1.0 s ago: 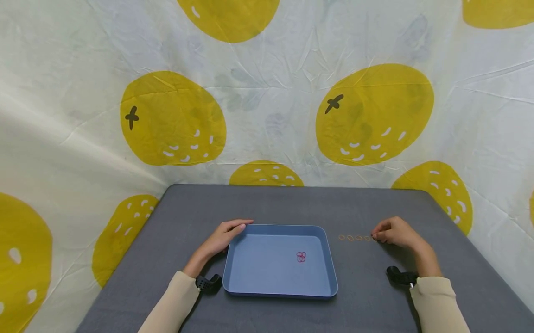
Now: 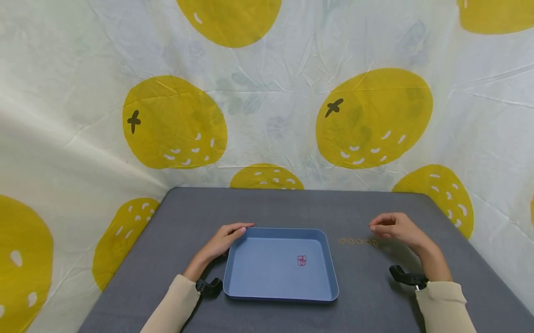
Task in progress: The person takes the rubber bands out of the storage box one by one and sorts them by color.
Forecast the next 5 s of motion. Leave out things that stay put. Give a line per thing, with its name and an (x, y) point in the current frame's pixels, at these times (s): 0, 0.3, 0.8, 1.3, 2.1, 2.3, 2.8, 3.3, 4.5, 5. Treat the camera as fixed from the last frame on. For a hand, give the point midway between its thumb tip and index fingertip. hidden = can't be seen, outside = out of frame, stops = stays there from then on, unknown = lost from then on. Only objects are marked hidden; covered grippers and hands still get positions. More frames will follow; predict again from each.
right hand: (377, 229) (372, 224) (356, 225) (335, 227) (308, 234) (304, 237) (299, 247) (300, 251) (304, 257) (300, 253)

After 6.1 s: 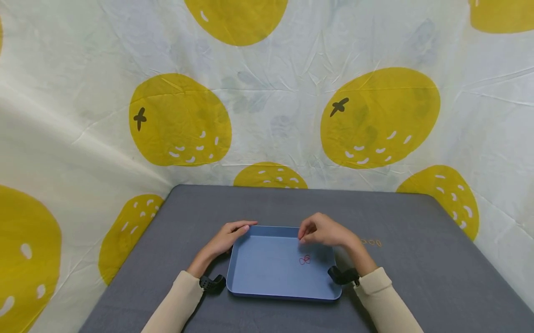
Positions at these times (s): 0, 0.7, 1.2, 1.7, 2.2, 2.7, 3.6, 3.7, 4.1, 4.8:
red rubber band: (301, 242) (308, 239) (315, 240) (329, 242) (337, 244) (346, 247) (349, 252) stops
right hand: (307, 243) (313, 240) (319, 240) (335, 242) (342, 242) (353, 245) (357, 252) (358, 253) (356, 252) (354, 234)

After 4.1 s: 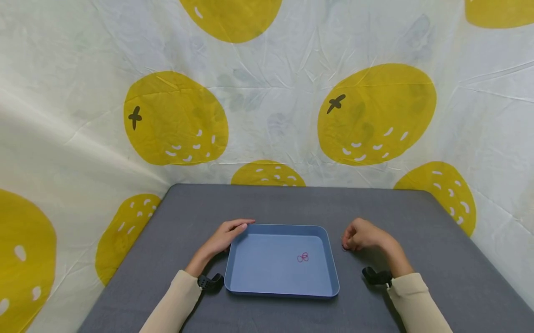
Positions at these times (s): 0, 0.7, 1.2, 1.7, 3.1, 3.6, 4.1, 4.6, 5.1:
red rubber band: (300, 259) (300, 259) (300, 259) (300, 259) (300, 258) (300, 257) (299, 255) (297, 249) (296, 244)
right hand: (354, 249) (351, 231) (327, 235) (300, 238) (305, 258) (306, 257) (306, 256) (303, 248) (302, 243)

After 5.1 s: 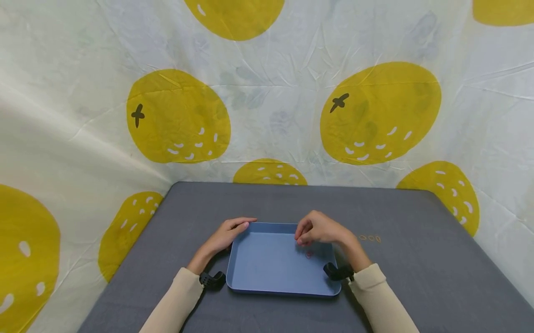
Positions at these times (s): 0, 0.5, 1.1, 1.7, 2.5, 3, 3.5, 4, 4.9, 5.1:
red rubber band: (298, 243) (300, 240) (311, 236) (336, 235) (358, 247) stops
right hand: (304, 243) (304, 239) (316, 235) (340, 234) (366, 247) (365, 250) (365, 248) (360, 242) (339, 232) (326, 229)

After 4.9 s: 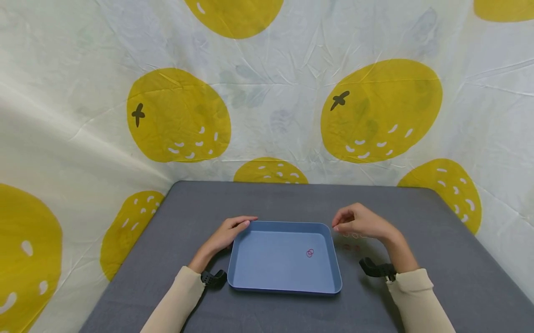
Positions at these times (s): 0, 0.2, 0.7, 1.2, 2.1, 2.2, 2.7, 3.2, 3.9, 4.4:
red rubber band: (310, 253) (310, 253) (310, 253) (310, 253) (310, 253) (310, 252) (307, 252) (298, 247) stops
right hand: (340, 230) (327, 228) (305, 231) (308, 240) (314, 252) (314, 252) (312, 252) (303, 247) stops

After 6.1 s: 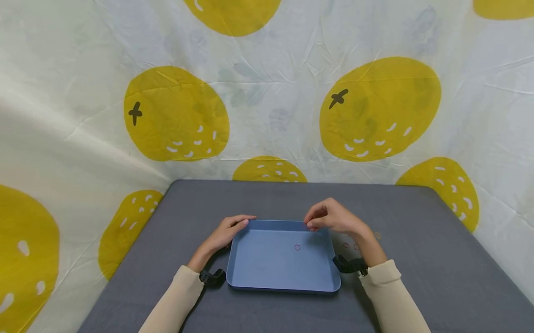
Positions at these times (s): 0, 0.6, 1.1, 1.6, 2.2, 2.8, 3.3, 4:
red rubber band: (310, 228) (335, 226) (357, 233) (367, 242) stops
right hand: (313, 226) (339, 224) (363, 230) (372, 241) (372, 246) (372, 245) (373, 244) (367, 237)

